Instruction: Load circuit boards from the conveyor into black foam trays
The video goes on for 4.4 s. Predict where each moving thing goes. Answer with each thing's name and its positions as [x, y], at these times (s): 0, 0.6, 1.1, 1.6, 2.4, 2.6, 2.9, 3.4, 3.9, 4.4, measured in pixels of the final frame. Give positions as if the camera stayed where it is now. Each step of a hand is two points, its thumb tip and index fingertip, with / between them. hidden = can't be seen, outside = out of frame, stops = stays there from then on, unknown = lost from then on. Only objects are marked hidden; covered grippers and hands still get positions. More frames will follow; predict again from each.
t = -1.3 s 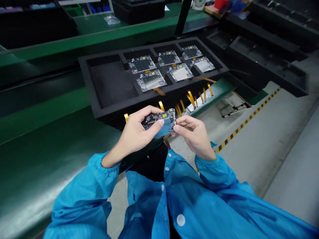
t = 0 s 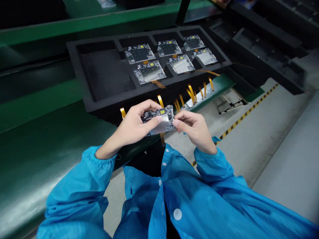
circuit board with orange ribbon cable: [159, 121] [166, 116] [165, 118] [160, 119] [91, 46] [97, 36] [101, 23] [84, 40] [97, 54] [104, 59]
left hand: [164, 117]/[162, 114] [175, 123]/[166, 119] [175, 125]/[163, 125] [158, 124]/[152, 127] [92, 51]/[64, 34] [102, 41]/[53, 16] [104, 20]/outside [89, 45]/[88, 44] [97, 57]/[83, 51] [97, 78]/[97, 70]
right hand: [167, 122]/[173, 126] [174, 117]/[177, 122] [171, 121]/[178, 124] [174, 119]/[172, 125] [184, 119]/[177, 126] [199, 96]/[192, 102] [120, 40]/[140, 38] [102, 46]/[104, 42] [107, 59]/[117, 46] [114, 64]/[116, 51]

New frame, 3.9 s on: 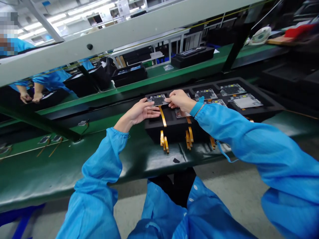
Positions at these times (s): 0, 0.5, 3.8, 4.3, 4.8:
circuit board with orange ribbon cable: [83, 123] [83, 123] [95, 107] [133, 115] [143, 115]
left hand: [158, 103]/[152, 99] [154, 112]/[155, 108] [97, 105]/[89, 106] [130, 111]/[122, 110] [140, 116]/[131, 113]

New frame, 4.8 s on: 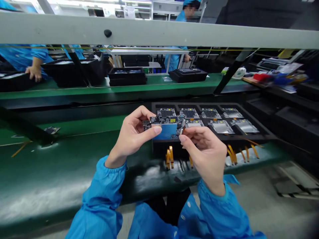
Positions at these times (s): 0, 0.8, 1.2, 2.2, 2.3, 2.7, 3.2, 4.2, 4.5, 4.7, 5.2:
circuit board with orange ribbon cable: [165, 128] [167, 132] [166, 133] [168, 137] [169, 136] [167, 130] [167, 123] [169, 126] stops
left hand: [169, 132]/[149, 124] [175, 130]/[161, 127] [175, 131]/[160, 128] [178, 141]/[166, 134] [177, 139]/[165, 133] [175, 132]/[163, 126] [170, 124]/[164, 115] [164, 134]/[166, 128] [169, 142]/[176, 144] [172, 140]/[177, 143] [164, 144]/[167, 133]
right hand: [178, 133]/[183, 133] [177, 133]/[184, 138] [175, 136]/[181, 142] [175, 139]/[182, 147] [175, 138]/[181, 145] [187, 144]/[189, 139] [174, 132]/[170, 125] [175, 134]/[172, 128] stops

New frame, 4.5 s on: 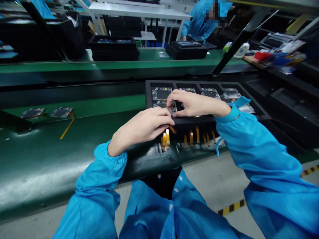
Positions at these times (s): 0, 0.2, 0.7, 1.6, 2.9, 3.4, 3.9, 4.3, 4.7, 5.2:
black foam tray: hidden hidden hidden outside outside [267, 90] [197, 89] [200, 95] stops
left hand: [166, 125]/[173, 127] [169, 122]/[174, 125] [160, 127]/[163, 116] [157, 125]/[161, 113] [194, 118]/[190, 104] [145, 114]/[144, 115] [150, 131]/[147, 117] [156, 133]/[141, 115] [151, 128]/[147, 116] [151, 125]/[145, 119]
right hand: [172, 117]/[168, 109] [172, 116]/[169, 109] [173, 117]/[169, 111] [291, 145]/[294, 147] outside [292, 110]/[288, 101] [209, 108]/[203, 103] [208, 118]/[202, 113] [212, 118]/[207, 115] [212, 119]/[205, 115]

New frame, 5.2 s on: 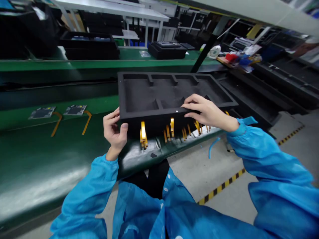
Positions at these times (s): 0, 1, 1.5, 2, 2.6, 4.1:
black foam tray: [172, 93] [188, 94] [183, 95] stops
circuit board with orange ribbon cable: [42, 113] [42, 113] [53, 112] [57, 103] [74, 73] hidden
left hand: [125, 124]/[119, 118] [119, 126]/[118, 120] [86, 117]/[89, 105] [88, 112]/[89, 104] [85, 78]/[77, 78] [138, 98]/[137, 111]
right hand: [182, 113]/[177, 110] [182, 115]/[177, 112] [180, 116]/[179, 113] [180, 114]/[180, 112] [161, 102]/[156, 99] [134, 90]/[157, 98]

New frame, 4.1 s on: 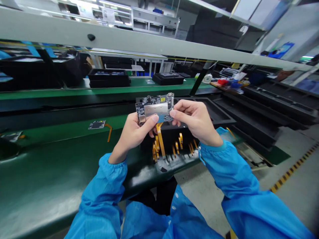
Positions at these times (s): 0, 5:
circuit board with orange ribbon cable: [156, 110] [202, 105]
circuit board with orange ribbon cable: [97, 124] [107, 91]
left hand: [165, 116]/[158, 125] [117, 94]/[101, 89]
right hand: [164, 112]/[172, 116] [212, 114]/[210, 115]

